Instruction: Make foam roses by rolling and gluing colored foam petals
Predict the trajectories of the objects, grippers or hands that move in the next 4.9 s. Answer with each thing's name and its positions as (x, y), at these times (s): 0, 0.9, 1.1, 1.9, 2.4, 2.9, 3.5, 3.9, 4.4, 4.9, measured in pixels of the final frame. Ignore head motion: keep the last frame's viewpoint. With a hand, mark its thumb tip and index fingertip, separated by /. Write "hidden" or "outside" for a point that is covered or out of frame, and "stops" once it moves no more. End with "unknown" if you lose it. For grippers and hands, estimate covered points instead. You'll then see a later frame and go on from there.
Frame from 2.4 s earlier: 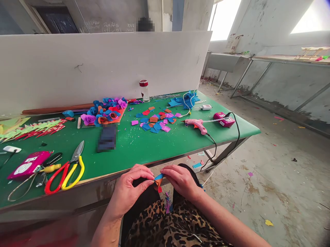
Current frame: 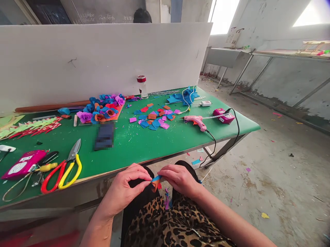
small blue and orange foam rose: (156, 182) (155, 182) (156, 182) (156, 184) (156, 183) (156, 181) (157, 177) (157, 176) (156, 173) (155, 171)
left hand: (150, 181)/(152, 183) (149, 180)/(153, 182) (149, 182)/(153, 182) (153, 181)/(155, 184) (157, 178)/(156, 184) (156, 177)/(154, 180) (153, 176)/(153, 171) (152, 173)/(152, 168) (150, 173)/(150, 167) (149, 171)/(149, 167)

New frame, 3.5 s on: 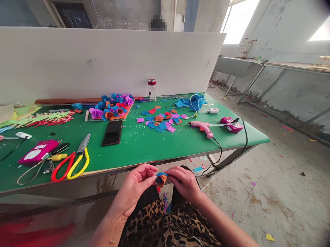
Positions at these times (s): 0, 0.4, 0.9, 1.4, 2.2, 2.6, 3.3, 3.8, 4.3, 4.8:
small blue and orange foam rose: (161, 178) (161, 177) (160, 174) (160, 172) (161, 170) (160, 172) (159, 174) stops
left hand: (159, 176)/(158, 171) (158, 173)/(157, 168) (156, 173)/(156, 167) (155, 171)/(154, 167) (153, 170)/(154, 170) (153, 171)/(154, 175) (152, 173)/(154, 177) (153, 175)/(155, 177) (155, 178)/(155, 180) (155, 176)/(157, 181)
right hand: (169, 177)/(164, 176) (169, 176)/(164, 175) (167, 177)/(164, 176) (166, 177)/(164, 175) (164, 178)/(163, 181) (163, 180)/(162, 181) (162, 182)/(162, 185) stops

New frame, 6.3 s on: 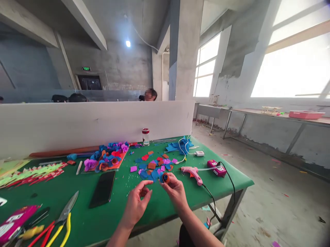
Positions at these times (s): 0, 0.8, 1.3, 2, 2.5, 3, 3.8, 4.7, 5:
small blue and orange foam rose: (164, 178) (138, 150) (139, 156) (140, 157) (142, 159) (143, 159) stops
left hand: (152, 189)/(151, 184) (141, 153)/(141, 154) (140, 158)/(139, 158) (141, 160)/(142, 159) (140, 159)/(141, 158) (142, 159)/(142, 158) stops
right hand: (161, 183)/(160, 185) (143, 155)/(142, 154) (145, 154)/(145, 160) (147, 154)/(145, 162) (145, 160)/(144, 162) (145, 160)/(146, 162) (149, 157)/(147, 158) (148, 155)/(147, 159) (148, 156)/(149, 160)

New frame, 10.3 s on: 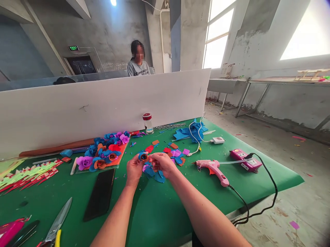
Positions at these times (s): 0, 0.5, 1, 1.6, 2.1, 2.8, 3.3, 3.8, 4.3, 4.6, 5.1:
right hand: (149, 155)/(151, 161) (155, 151)/(156, 156) (153, 151)/(155, 154) (151, 152)/(153, 158) (152, 154)/(153, 158) (154, 156)/(153, 159) (151, 157)/(151, 159) (152, 158)/(152, 160) (152, 159)/(152, 160) (153, 158)/(154, 159) (152, 153)/(153, 156)

